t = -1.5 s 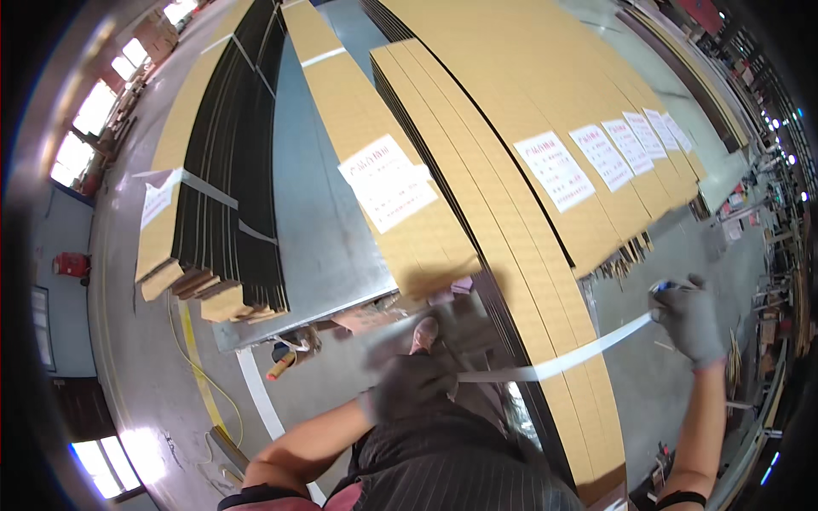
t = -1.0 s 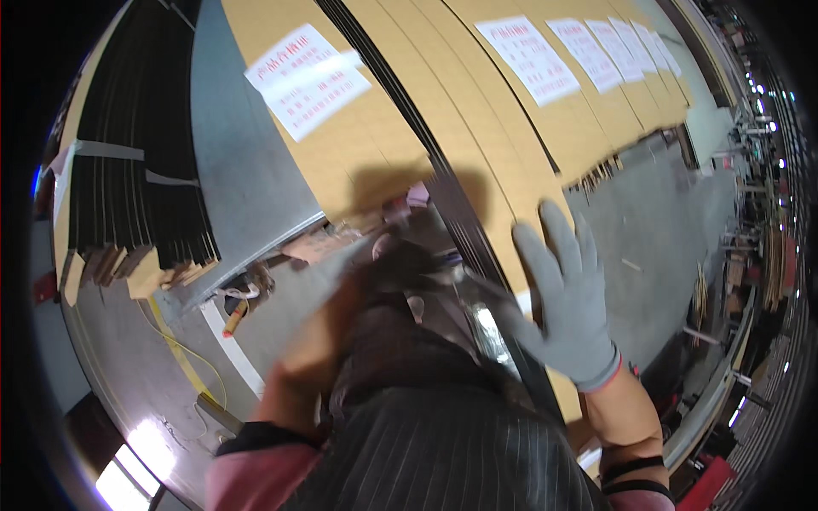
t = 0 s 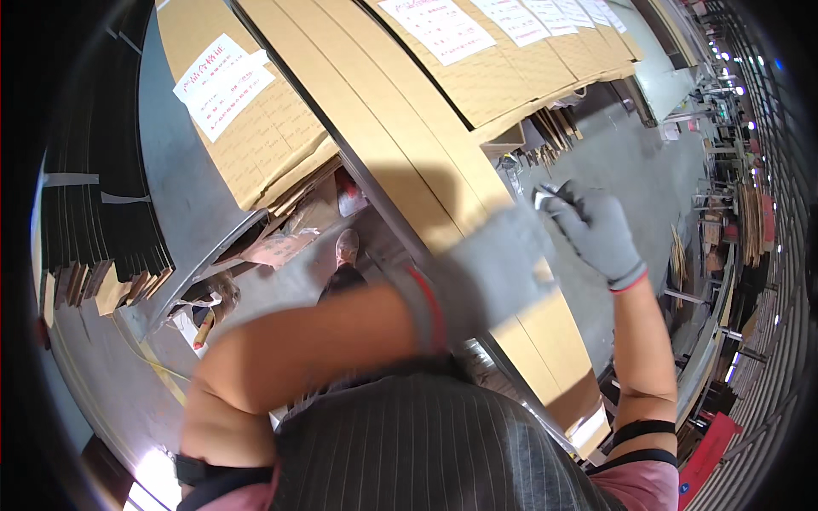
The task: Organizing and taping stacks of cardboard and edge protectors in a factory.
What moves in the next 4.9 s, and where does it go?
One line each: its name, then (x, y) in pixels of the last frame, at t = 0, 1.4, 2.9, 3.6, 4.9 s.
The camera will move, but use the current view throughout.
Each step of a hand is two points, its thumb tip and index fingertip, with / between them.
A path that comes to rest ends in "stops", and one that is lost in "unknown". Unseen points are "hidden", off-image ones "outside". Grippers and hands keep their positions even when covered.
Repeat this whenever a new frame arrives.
roll of white tape: (553, 199) (487, 275) (519, 21) stops
bundle of tan and black strips: (447, 224) (447, 224) (555, 458) (397, 471) (545, 461)
left hand: (522, 306)/(540, 289) (511, 266)/(490, 229) (332, 486)/(426, 460) (354, 470)/(370, 457) (485, 503)/(518, 485)
right hand: (549, 210)/(555, 211) (503, 224)/(506, 214) (555, 469)/(568, 442) (390, 461)/(420, 437) outside

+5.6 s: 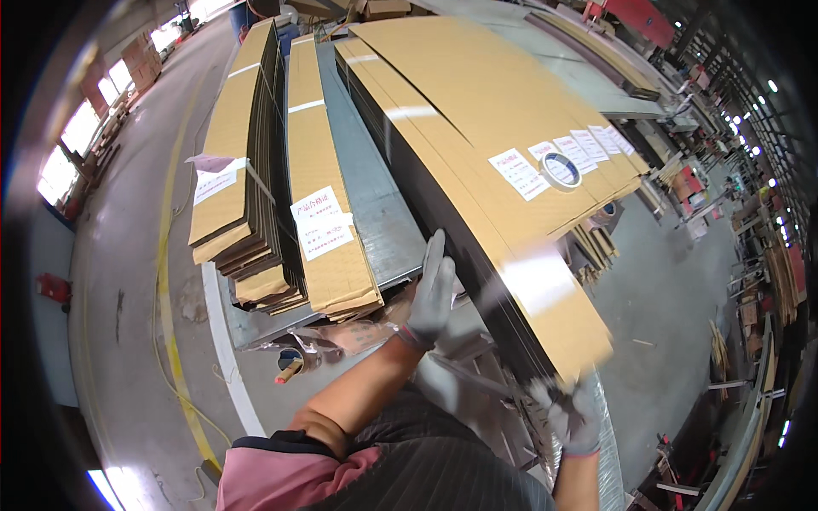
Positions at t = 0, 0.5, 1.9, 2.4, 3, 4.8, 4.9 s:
roll of white tape: (560, 170) (560, 170) (647, 288) (603, 258) (590, 260) (536, 309) (560, 299)
bundle of tan and black strips: (450, 192) (425, 113) (449, 183) stops
bundle of tan and black strips: (458, 112) (458, 112) (458, 112) (458, 112) (525, 229) (544, 250) (550, 251)
foil-covered support stand: (594, 441) (555, 403) (613, 407) stops
left hand: (440, 265)/(435, 247) (476, 173)/(465, 159) (604, 291)/(600, 286) (509, 316)/(508, 316) (569, 308)/(561, 293) (512, 322)/(506, 309) (536, 313)/(528, 298)
right hand: (585, 399)/(583, 354) (597, 380)/(594, 373) (664, 311)/(647, 293) (600, 278)/(594, 271) (573, 295)/(582, 264) (556, 295)/(565, 252) (559, 291)/(568, 259)

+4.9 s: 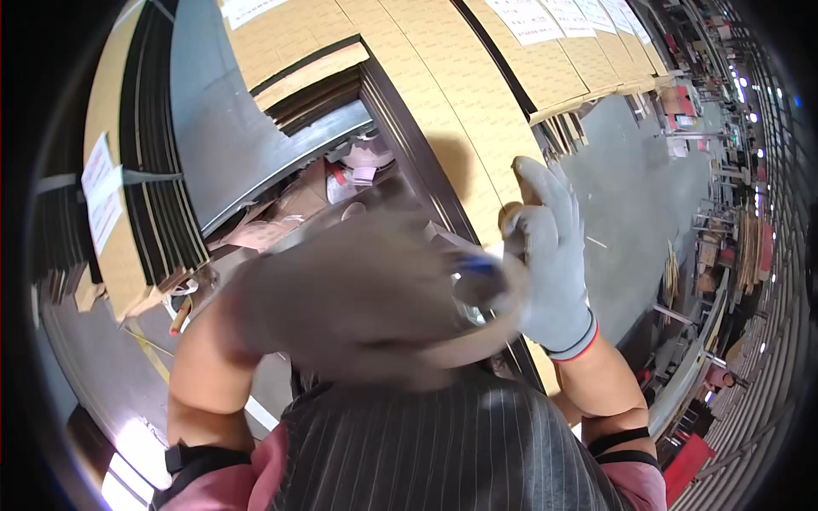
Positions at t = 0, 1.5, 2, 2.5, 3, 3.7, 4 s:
roll of white tape: (467, 304) hidden (426, 289) (580, 182) (586, 26) (531, 4) (531, 4)
bundle of tan and black strips: (470, 179) (515, 240) (496, 237) (518, 264) (520, 223) (492, 447) (592, 490)
left hand: (430, 287)/(424, 250) (409, 195)/(419, 192) (394, 294)/(391, 261) (533, 236)/(551, 168) (528, 238)/(564, 236) (462, 505)/(528, 487) outside
right hand: (477, 261)/(507, 200) (498, 156)/(485, 150) (470, 240)/(505, 146) (582, 184)/(581, 194) (719, 128)/(704, 81) (578, 468)/(587, 451) (449, 427)/(463, 407)

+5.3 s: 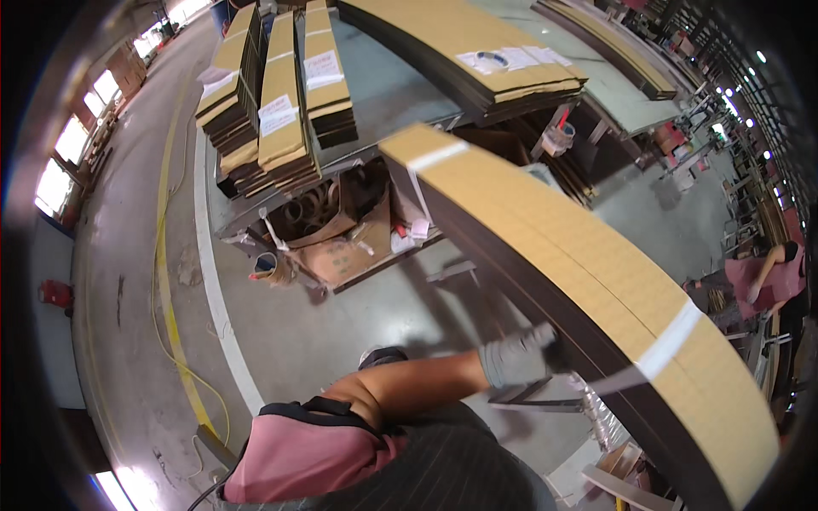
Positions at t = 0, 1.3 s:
bundle of tan and black strips: (594, 300) (440, 26)
foil-covered support stand: (596, 411) (573, 217)
left hand: (543, 325)/(586, 320) (465, 54)/(456, 53)

